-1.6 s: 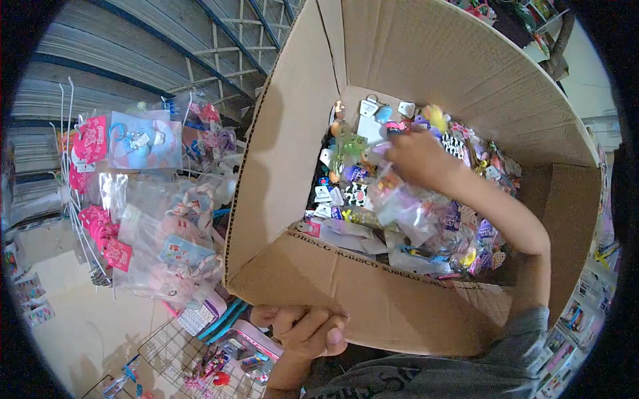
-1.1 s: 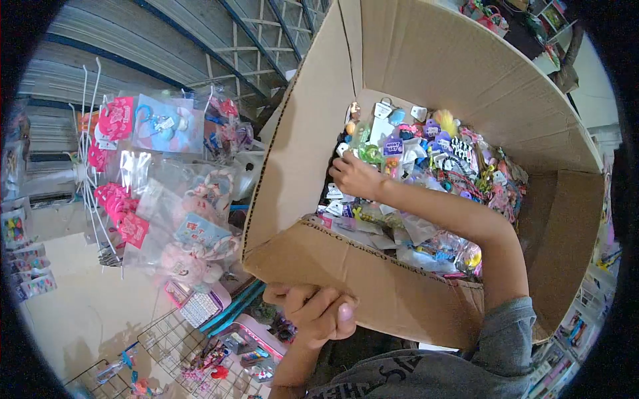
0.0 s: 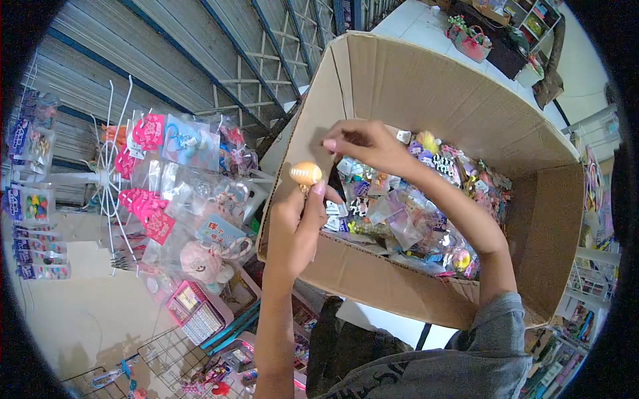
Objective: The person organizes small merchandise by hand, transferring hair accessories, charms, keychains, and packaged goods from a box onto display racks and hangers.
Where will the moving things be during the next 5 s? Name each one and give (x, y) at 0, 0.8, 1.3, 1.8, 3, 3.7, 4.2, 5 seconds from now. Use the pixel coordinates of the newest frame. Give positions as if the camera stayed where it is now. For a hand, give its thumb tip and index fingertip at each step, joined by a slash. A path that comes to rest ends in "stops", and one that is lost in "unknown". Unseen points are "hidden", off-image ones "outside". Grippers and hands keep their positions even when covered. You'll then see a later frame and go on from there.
peach round charm keychain: (306, 177) (204, 256) (183, 398) outside outside outside outside outside
teal charm keychain: hidden (374, 138) outside outside outside outside outside outside
left hand: (320, 187)/(328, 196) (221, 254)/(261, 259) outside/(184, 383) outside outside outside outside outside
right hand: (330, 154)/(326, 149) (369, 142)/(367, 141) (124, 385)/(131, 389) outside outside outside outside outside

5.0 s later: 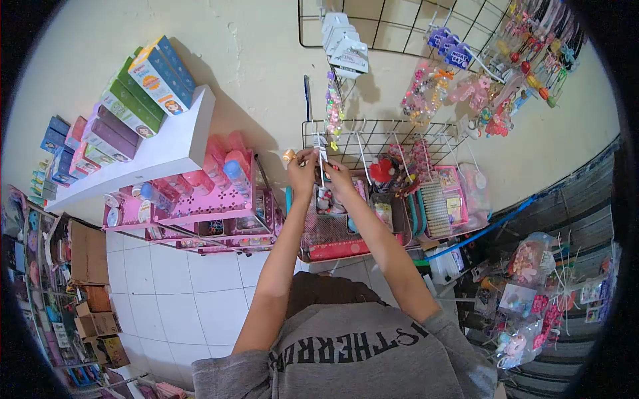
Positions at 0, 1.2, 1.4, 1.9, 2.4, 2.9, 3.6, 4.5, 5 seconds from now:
peach round charm keychain: (290, 156) (334, 206) (325, 197) (324, 194) (319, 175) hidden hidden hidden hidden
left hand: (315, 152)/(312, 152) (303, 200)/(302, 209) (318, 197)/(313, 189) (316, 194)/(316, 191) (316, 175)/(313, 175) (376, 220)/(375, 207) outside outside outside
right hand: (321, 162)/(319, 160) (332, 199)/(338, 187) (326, 192)/(338, 176) (327, 194)/(334, 174) (324, 176)/(331, 158) (432, 299)/(434, 278) outside outside (460, 388)/(464, 391)

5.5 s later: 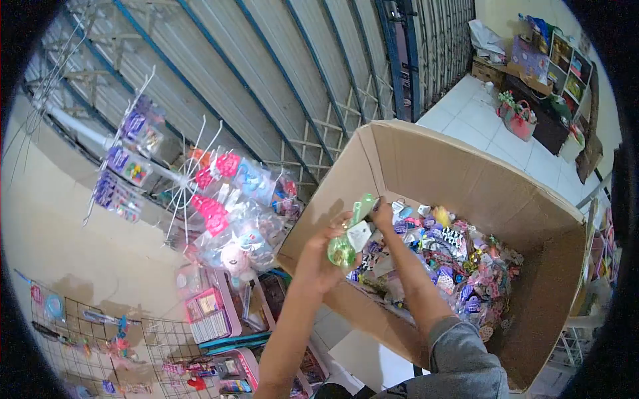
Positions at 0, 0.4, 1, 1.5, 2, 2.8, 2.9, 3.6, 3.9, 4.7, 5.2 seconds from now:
green translucent keychain: (348, 239) (341, 256) (215, 365) outside outside outside outside outside outside outside outside
brown and beige charm keychain: (378, 204) (413, 201) (200, 326) (175, 398) outside outside outside outside outside outside outside
left hand: (335, 232)/(348, 216) (342, 242)/(351, 223) (191, 345)/(215, 344) outside outside outside outside outside outside outside outside
right hand: (368, 211)/(378, 200) (411, 191)/(407, 190) (151, 341)/(152, 339) outside outside outside outside outside outside outside outside

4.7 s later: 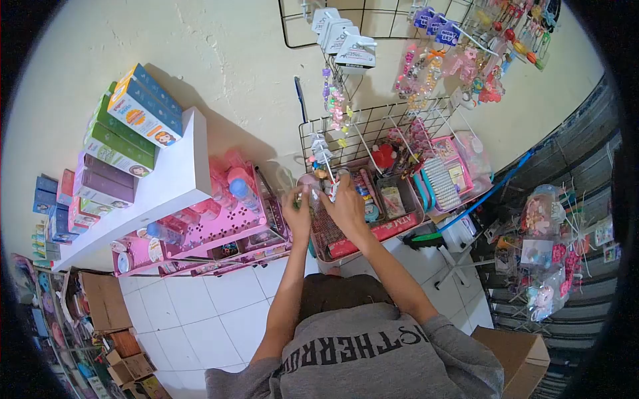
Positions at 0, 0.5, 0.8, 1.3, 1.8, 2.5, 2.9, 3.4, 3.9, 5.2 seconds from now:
green translucent keychain: (300, 199) (296, 210) (301, 218) (310, 235) (338, 242) (356, 240) (426, 207) (431, 180) (434, 181) hidden
brown and beige charm keychain: (330, 187) (326, 181) (329, 180) (321, 175) (321, 175) (321, 175) (321, 175) (321, 175) (321, 175) hidden
left hand: (307, 191)/(303, 189) (310, 206)/(308, 206) (303, 214)/(304, 210) (300, 219)/(308, 209) (320, 222)/(333, 208) (343, 227)/(356, 215) (388, 205)/(387, 196) (430, 163)/(425, 157) (432, 157)/(430, 154) outside
right hand: (321, 193)/(342, 179) (318, 188)/(337, 177) (322, 182)/(335, 171) (330, 183)/(343, 166) (351, 221)/(352, 215) (386, 213)/(389, 207) (439, 186)/(437, 183) (437, 164)/(442, 158) (439, 161)/(441, 155) outside

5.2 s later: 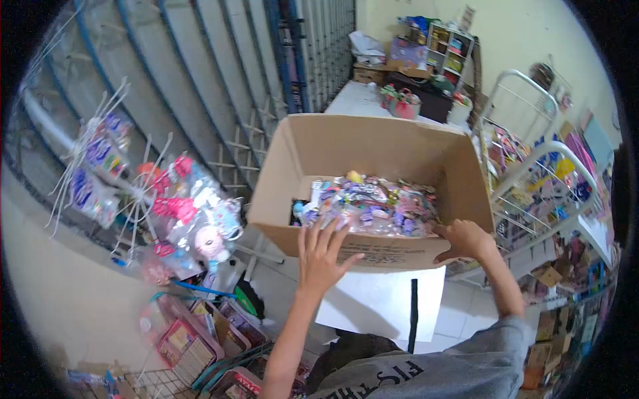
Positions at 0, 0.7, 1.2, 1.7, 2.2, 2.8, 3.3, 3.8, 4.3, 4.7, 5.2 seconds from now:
black-and-white cord necklace with pendant: hidden hidden hidden hidden (367, 236) (371, 221) (320, 188) (88, 344) hidden hidden hidden
bracelet packet with purple header: hidden hidden hidden hidden hidden (392, 182) (381, 154) (111, 274) (87, 374) (85, 362) (91, 342)
left hand: (359, 255)/(345, 227) (357, 282)/(347, 275) (338, 319)/(329, 309) (342, 250)/(349, 241) (344, 253)/(346, 242) (365, 220)/(363, 219) (307, 174)/(303, 174) (49, 323)/(46, 314) unknown
right hand: (434, 263)/(439, 236) (451, 293)/(451, 289) (433, 336)/(438, 327) (359, 271)/(363, 255) (391, 221)/(390, 215) (404, 188)/(413, 183) (392, 149)/(404, 137) (111, 273)/(107, 252) (81, 368)/(71, 353) (81, 357)/(73, 342) (89, 338)/(85, 321)

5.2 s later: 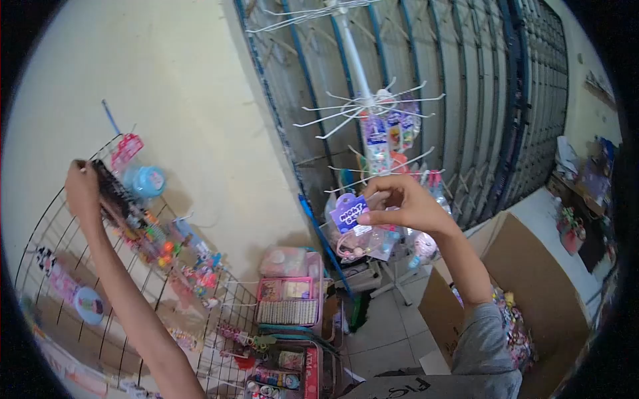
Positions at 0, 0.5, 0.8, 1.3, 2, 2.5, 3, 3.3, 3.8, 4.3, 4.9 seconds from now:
black-and-white cord necklace with pendant: (125, 207) (123, 191) (123, 191) (123, 191) (123, 191) (123, 191) hidden hidden hidden hidden hidden
bracelet packet with purple header: (351, 226) (428, 209) (465, 188) (466, 179) (388, 161) (384, 160) hidden hidden hidden hidden hidden
white rotating display rack: (379, 160) (379, 160) (372, 150) (368, 153) (367, 143) (372, 165) stops
small accessory packet with purple header: hidden hidden hidden hidden hidden hidden hidden hidden (479, 289) (481, 289) (529, 251)
left hand: (87, 162)/(83, 166) (291, 118)/(289, 108) (385, 126)/(383, 117) (328, 132)/(317, 126) (345, 124)/(346, 124) (348, 124)/(346, 126) (294, 121)/(296, 115) (338, 170)/(334, 162) (462, 287)/(459, 286) (455, 295)/(454, 291) (496, 240)/(494, 235)
right hand: (363, 222)/(366, 210) (439, 209)/(443, 201) (473, 187)/(474, 183) (472, 179)/(474, 176) (396, 157)/(398, 157) (391, 154)/(398, 155) (481, 219)/(481, 212) (504, 284)/(504, 281) (479, 295)/(491, 284) (475, 299)/(483, 290) (531, 253)/(535, 249)

